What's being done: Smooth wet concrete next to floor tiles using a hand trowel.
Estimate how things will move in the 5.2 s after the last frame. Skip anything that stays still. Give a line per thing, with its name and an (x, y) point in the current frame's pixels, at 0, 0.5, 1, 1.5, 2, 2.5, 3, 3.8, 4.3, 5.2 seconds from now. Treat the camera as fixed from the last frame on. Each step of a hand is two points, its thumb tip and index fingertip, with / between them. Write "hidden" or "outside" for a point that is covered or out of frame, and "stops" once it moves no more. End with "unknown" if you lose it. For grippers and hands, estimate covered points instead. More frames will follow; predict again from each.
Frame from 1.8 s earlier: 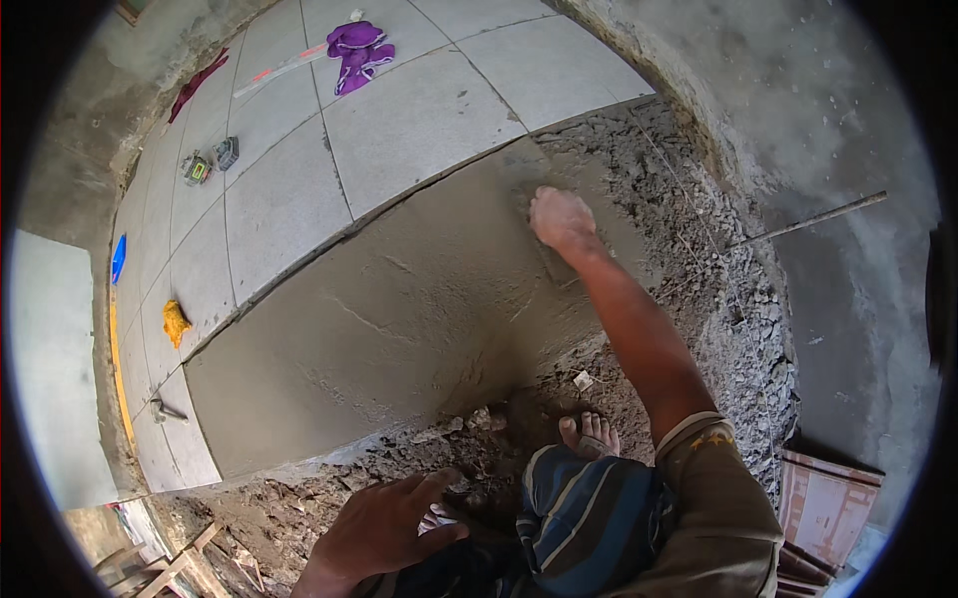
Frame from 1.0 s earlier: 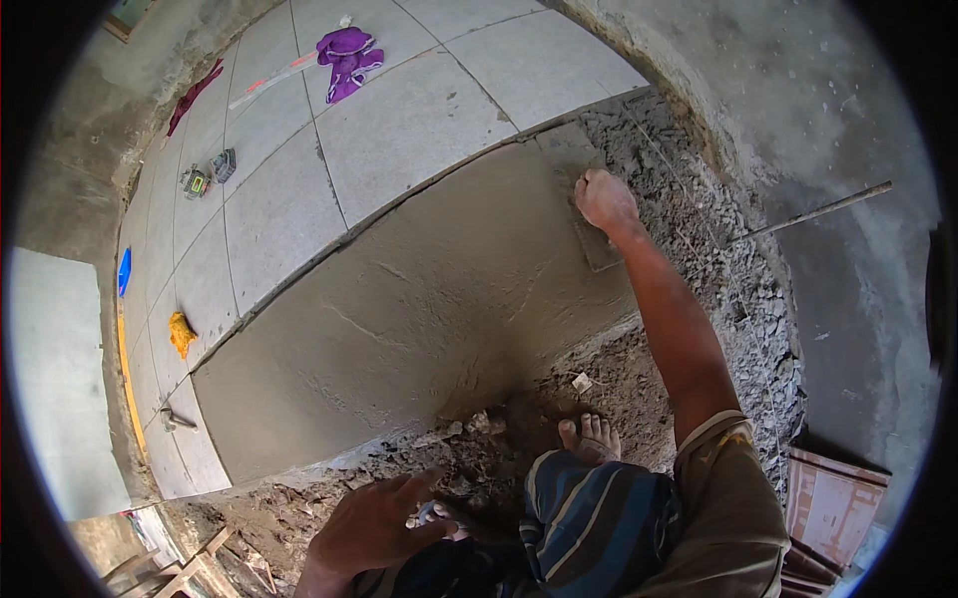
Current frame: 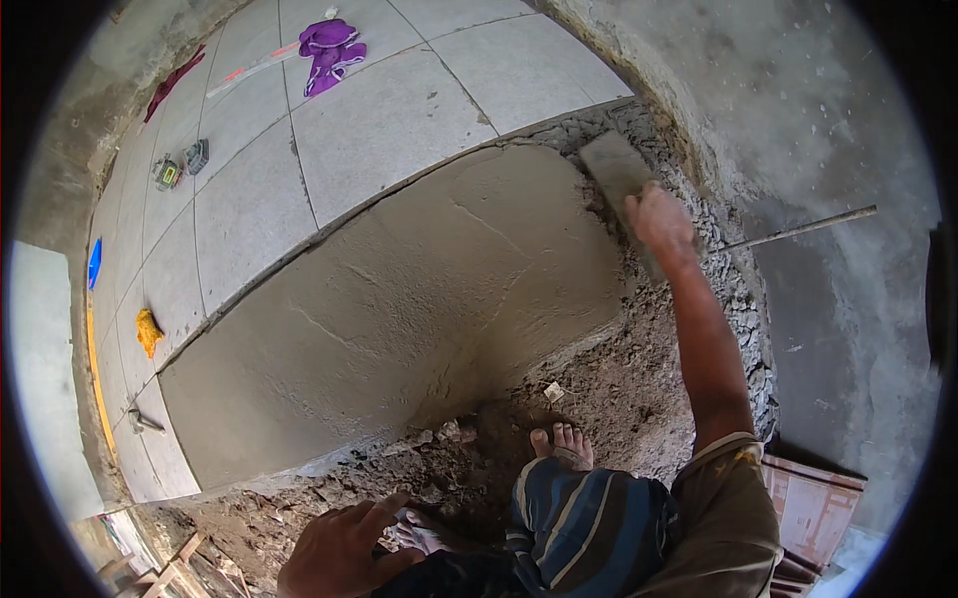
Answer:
rectangular hand trowel: (630, 202) (608, 214) (537, 222) (414, 279) (547, 215) (459, 258) (566, 216) (338, 351) (547, 243) (514, 304)
left hand: (414, 555)/(403, 495) (422, 550)/(402, 489) (436, 549)/(411, 489) (439, 566)/(423, 505) (432, 585)/(418, 525) (442, 566)/(430, 507) (441, 570)/(421, 509) outside/(396, 551) outside/(427, 538) (422, 523)/(393, 464)
right hand: (630, 197)/(650, 198) (603, 203)/(620, 201) (540, 212)/(561, 202) (420, 276)/(439, 268) (540, 203)/(553, 202) (460, 253)/(475, 253) (558, 204)/(574, 208) (334, 363)/(340, 359) (547, 233)/(563, 225) (528, 315)/(537, 296)

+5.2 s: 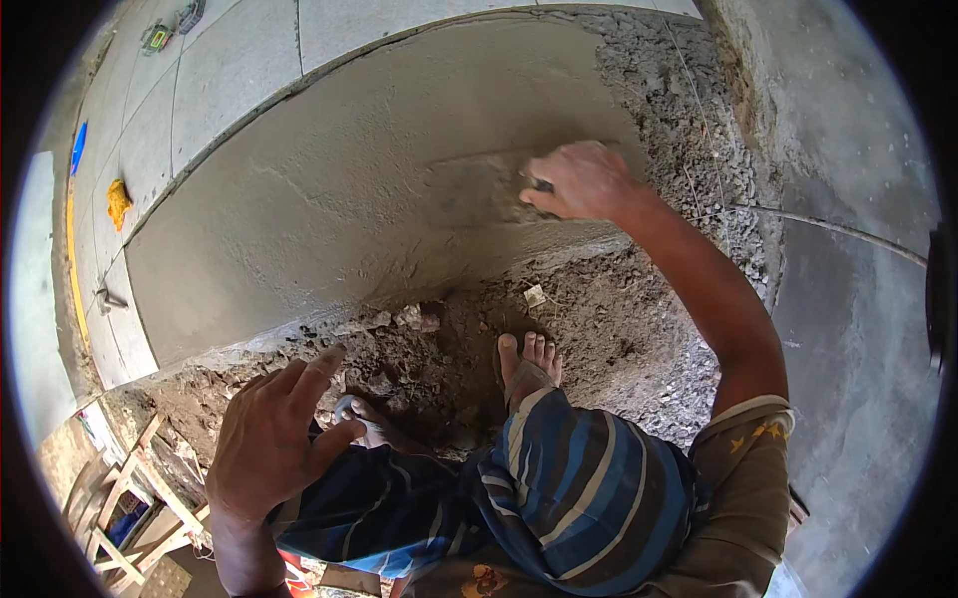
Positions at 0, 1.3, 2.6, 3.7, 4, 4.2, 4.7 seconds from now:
rectangular hand trowel: (516, 185) (598, 174) (415, 266) (358, 297) (414, 214) (340, 258) (297, 211)
left hand: (355, 431)/(331, 352) (364, 478)/(353, 386) (370, 503)/(349, 409) (382, 497)/(377, 439) (380, 516)/(373, 472) (359, 548)/(349, 482) (343, 521)/(338, 443)
right hand: (530, 201)/(544, 183) (604, 184)/(616, 176) (410, 296)/(423, 283) (397, 296)/(412, 272) (431, 250)/(423, 222) (337, 264)/(334, 257) (271, 227)/(270, 214)

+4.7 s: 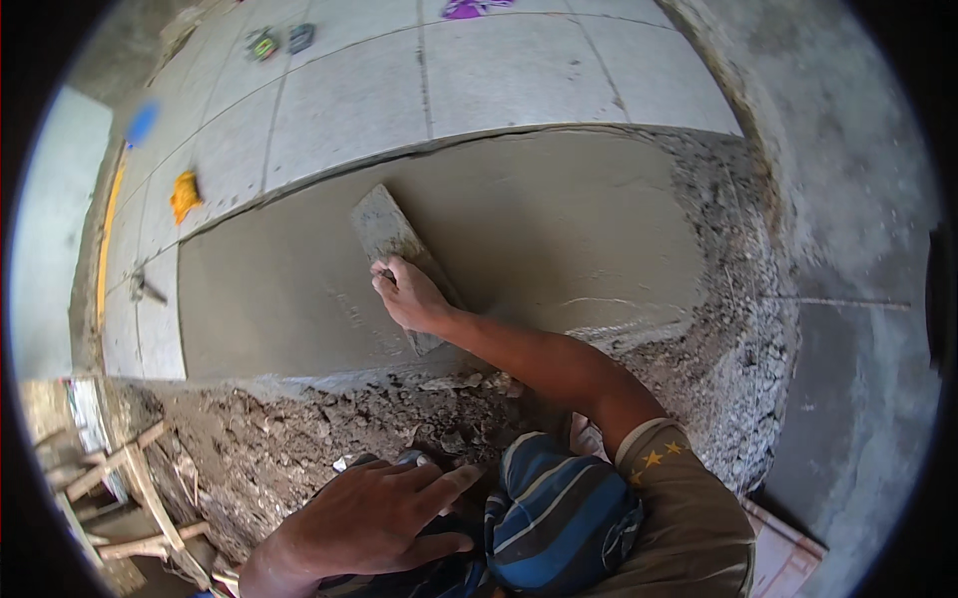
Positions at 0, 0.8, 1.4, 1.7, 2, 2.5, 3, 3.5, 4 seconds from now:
rectangular hand trowel: (404, 266) (638, 224) (596, 237) (606, 329) (629, 297) (538, 314) (706, 312) (607, 311) (703, 313)
left hand: (472, 549)/(475, 473) (474, 514)/(465, 439) (456, 510)/(438, 431) (497, 501)/(489, 418) (494, 516)/(477, 433) (488, 516)/(510, 435) (489, 513)/(507, 430) (483, 506)/(486, 420) (489, 490)/(482, 413)
right hand: (376, 274)/(375, 262) (655, 241)/(655, 232) (601, 239)/(613, 226) (610, 335)/(625, 322) (640, 319)/(648, 301) (524, 348)/(528, 326) (705, 318)/(705, 311) (605, 339)/(601, 328) (708, 326)/(704, 322)

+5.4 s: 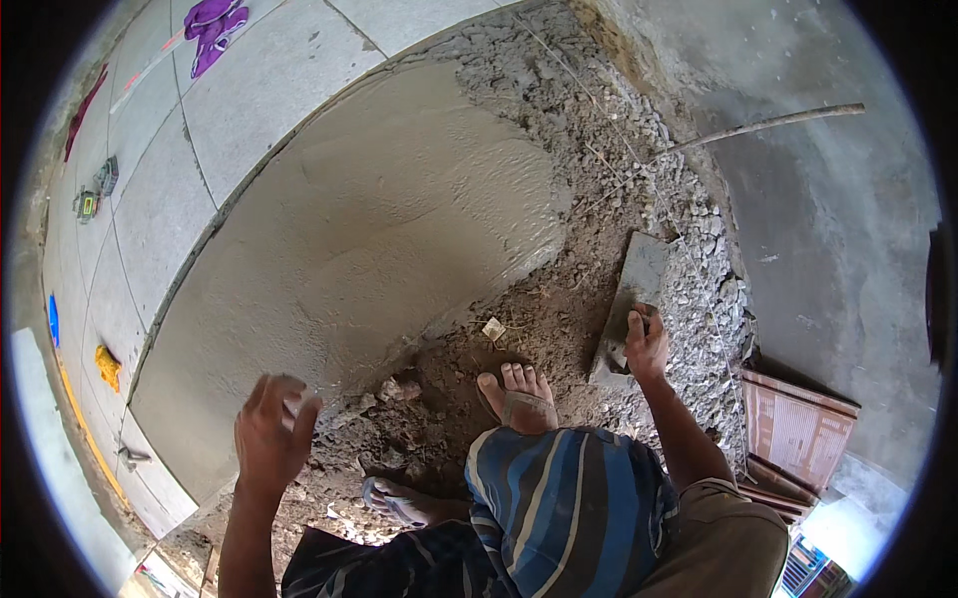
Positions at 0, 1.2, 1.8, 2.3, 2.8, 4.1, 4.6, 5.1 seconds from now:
rectangular hand trowel: (632, 308) (513, 240) (397, 339) (583, 202) (386, 355) (315, 361) (384, 304) (319, 364)
left hand: (310, 399)/(293, 393) (381, 556)/(341, 497) (372, 533)/(340, 476) (370, 535)/(340, 478) (372, 521)/(344, 460) (402, 574)/(379, 519) outside/(383, 546) (402, 577)/(378, 514)
right hand: (633, 314)/(639, 306) (520, 251)/(534, 233) (422, 370)/(417, 342) (584, 209)/(594, 188) (401, 379)/(393, 351) (327, 371)/(325, 364) (400, 333)/(406, 322) (330, 395)/(332, 387)

